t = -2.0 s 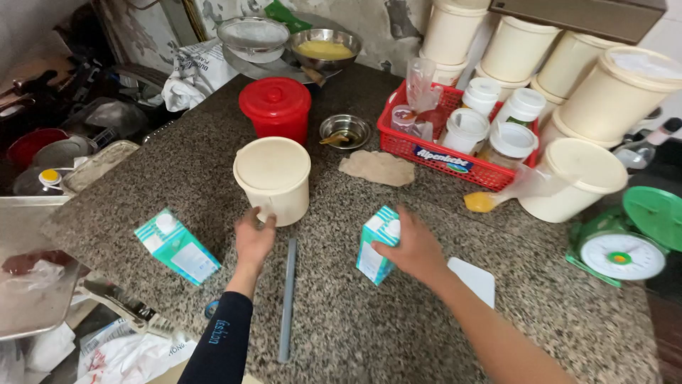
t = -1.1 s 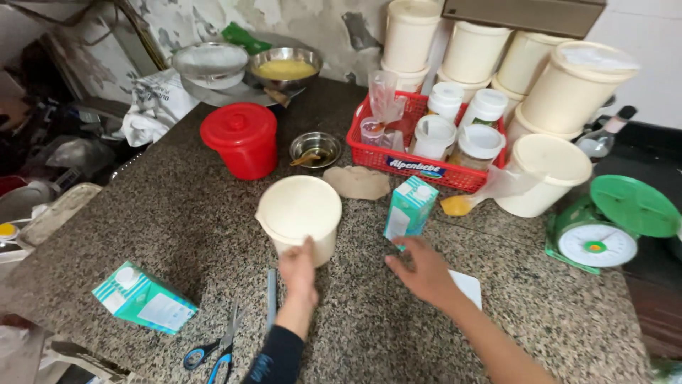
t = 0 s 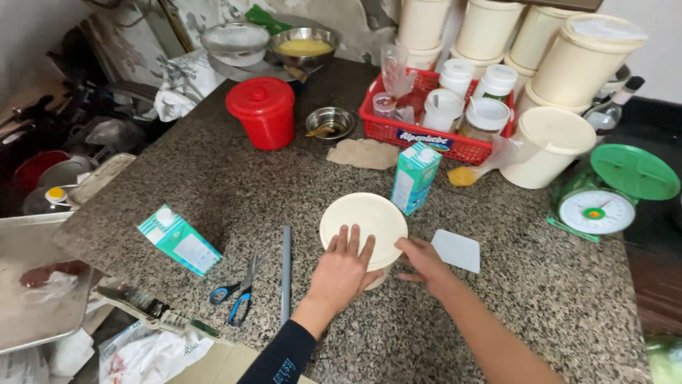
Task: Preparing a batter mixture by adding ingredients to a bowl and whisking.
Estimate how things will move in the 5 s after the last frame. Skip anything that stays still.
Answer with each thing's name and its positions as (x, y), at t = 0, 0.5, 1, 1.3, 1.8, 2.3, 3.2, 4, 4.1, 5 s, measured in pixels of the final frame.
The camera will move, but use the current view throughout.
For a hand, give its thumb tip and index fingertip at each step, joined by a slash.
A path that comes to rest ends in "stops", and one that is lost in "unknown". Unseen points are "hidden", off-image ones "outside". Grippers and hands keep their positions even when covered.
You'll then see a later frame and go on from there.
small cream plastic tub: (363, 245) (364, 247) (363, 243) (357, 242) (351, 236) (359, 229) stops
small cream tub lid: (363, 228) (364, 229) (310, 185) (260, 220) (225, 202) (225, 202) hidden hidden hidden hidden
left hand: (379, 276)/(369, 236) (379, 267)/(368, 243) (288, 199)/(300, 204) (224, 233)/(240, 228) (254, 223)/(247, 217) (488, 246)/(486, 213) unknown
right hand: (397, 244)/(401, 242) (413, 231)/(398, 234) (403, 240)/(402, 241) (397, 239)/(399, 240) (396, 236)/(399, 239) (519, 250)/(504, 257) unknown

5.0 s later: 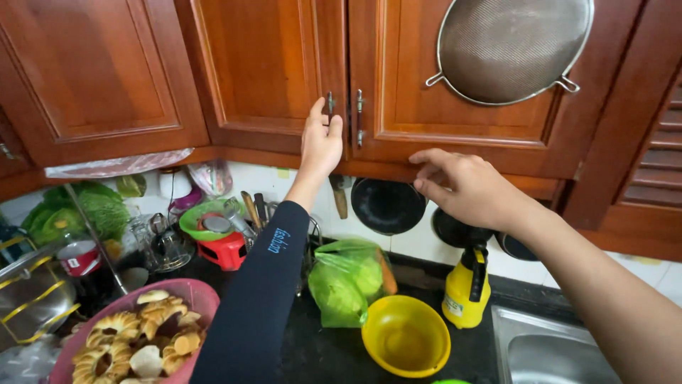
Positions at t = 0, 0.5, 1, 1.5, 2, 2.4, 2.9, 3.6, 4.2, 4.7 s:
wooden cabinet door: (266, 73) (220, 66) (135, 42) (114, 27) (114, 27) (114, 27) (114, 27) hidden hidden hidden
large labelled mayonnaise tub: hidden (335, 67) (335, 67) (322, 65) (312, 61) (316, 67) (302, 95) outside hidden hidden
large cream tub lid: hidden (323, 24) (323, 24) (323, 24) (311, 12) (311, 16) (293, 32) outside hidden hidden
left hand: (339, 119)/(321, 100) (256, 143)/(201, 108) (119, 150)/(91, 73) (272, 58)/(256, 30) (317, 26)/(306, 5) (310, 48)/(301, 26) (294, 83)/(299, 63) outside unknown
right hand: (420, 186)/(415, 161) (341, 155)/(333, 131) (320, 126)/(322, 95) (322, 85)/(346, 62) (324, 96)/(317, 111) (336, 82)/(309, 92) (329, 105)/(284, 107) outside unknown

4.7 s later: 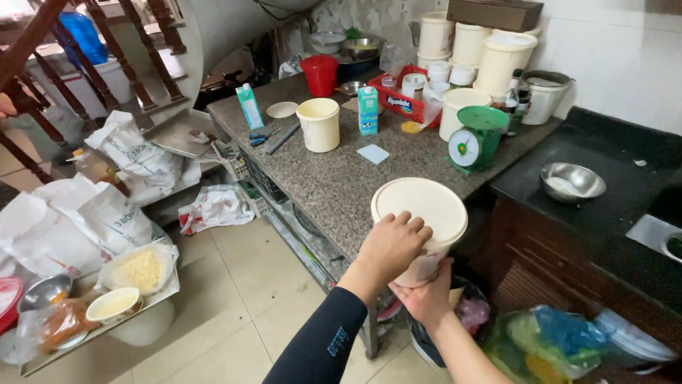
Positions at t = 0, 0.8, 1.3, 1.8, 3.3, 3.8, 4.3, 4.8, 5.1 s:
large labelled mayonnaise tub: (420, 247) (342, 148) (357, 135) (364, 139) (370, 137) (370, 136) (371, 136) (366, 140) (390, 149)
large cream tub lid: (419, 212) (357, 147) (365, 133) (372, 84) (393, 137) stops
plastic bag of mayonnaise: hidden hidden hidden (368, 147) (380, 150) (380, 149) (374, 115) (366, 90) (358, 67)
left hand: (422, 253)/(421, 237) (353, 162)/(357, 148) (362, 144)/(358, 139) (364, 59)/(362, 68) (374, 137)/(366, 129) (378, 135)/(369, 136) (375, 90)/(362, 92) (362, 59)/(352, 62) (354, 37)/(345, 42)
right hand: (453, 261)/(417, 251) (388, 182)/(392, 194) (397, 139)/(394, 145) (388, 148)/(396, 144) (395, 145)/(383, 161) (394, 146)/(382, 160) (394, 150)/(384, 159) (395, 151)/(389, 155) (417, 161)/(411, 169)

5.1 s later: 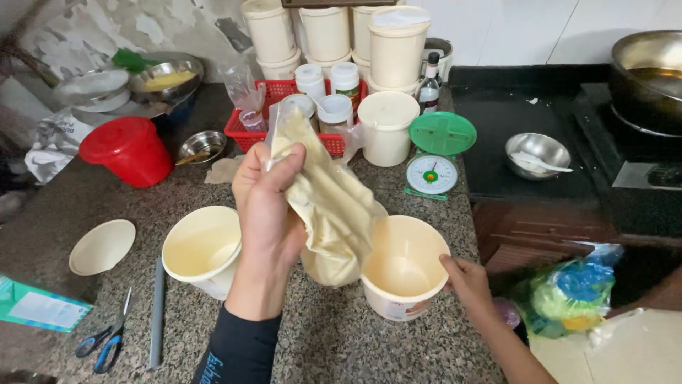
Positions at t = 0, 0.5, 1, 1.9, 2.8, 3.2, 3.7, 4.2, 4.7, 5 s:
plastic bag of mayonnaise: (325, 201) (266, 259) (204, 324) (110, 315) (144, 299) (144, 297) (138, 298) (142, 295) (144, 295) (144, 303)
left hand: (297, 150)/(280, 171) (235, 200)/(209, 219) (174, 199)/(171, 205) (88, 322)/(37, 287) (165, 316)/(71, 264) (145, 305)/(73, 262) (134, 306)/(86, 260) (127, 309)/(100, 261) (122, 310)/(109, 260) (131, 331)/(106, 283)
right hand: (443, 257)/(435, 270) (334, 225)/(341, 181) (235, 317)/(216, 311) (141, 272)/(103, 275) (179, 256)/(130, 255) (180, 260)/(129, 262) (169, 268)/(127, 270) (169, 270)/(137, 267) (167, 273)/(142, 273) (173, 271)/(141, 276)

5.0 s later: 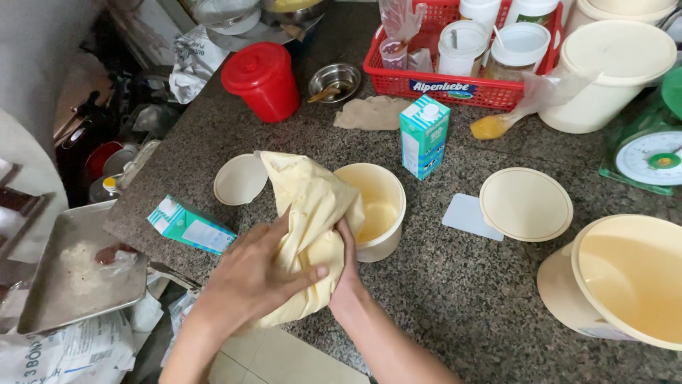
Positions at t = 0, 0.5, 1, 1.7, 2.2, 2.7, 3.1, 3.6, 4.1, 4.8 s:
plastic bag of mayonnaise: (309, 235) (315, 226) (302, 221) (309, 256) (314, 264) (316, 266) (318, 269) (315, 262) (319, 254) (299, 263)
left hand: (322, 271)/(290, 213) (335, 273)/(272, 202) (320, 253)/(303, 243) (342, 198)/(275, 175) (332, 202)/(289, 189) (325, 199)/(299, 193) (325, 204)/(305, 195) (323, 195)/(309, 179) (339, 247)/(270, 199) (332, 192)/(287, 148)
right hand: (339, 209)/(306, 207) (357, 196)/(315, 187) (352, 196)/(320, 193) (347, 200)/(302, 204) (336, 210)/(295, 218) (334, 213)/(300, 215) (330, 214)/(304, 212) (336, 196)/(307, 196) (361, 195)/(314, 195) (320, 208)/(298, 210)

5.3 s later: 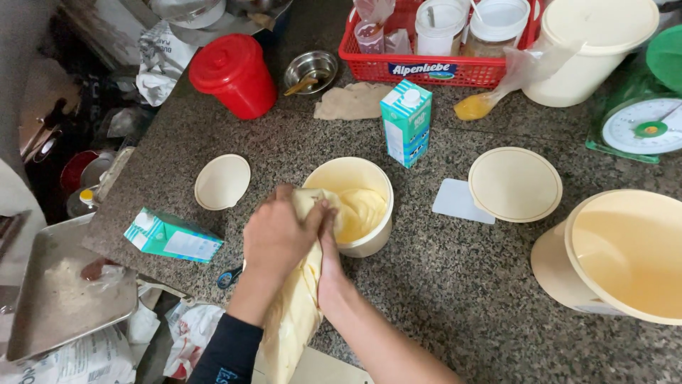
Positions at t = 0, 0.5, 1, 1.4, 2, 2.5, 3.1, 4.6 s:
plastic bag of mayonnaise: (297, 279) (300, 278) (300, 266) (298, 266) (293, 286) (302, 285) (307, 276) (282, 252)
left hand: (327, 204)/(289, 195) (308, 202)/(302, 200) (283, 212)/(284, 207) (277, 224)/(276, 219) (284, 229)/(280, 236) (293, 223)/(285, 224) (289, 233)/(289, 235) (255, 229)/(266, 228)
right hand: (339, 212)/(284, 219) (325, 217)/(292, 221) (322, 212)/(289, 216) (314, 222)/(297, 220) (316, 238)/(284, 239) (325, 234)/(304, 239) (310, 239)/(301, 236) (293, 225)/(280, 225)

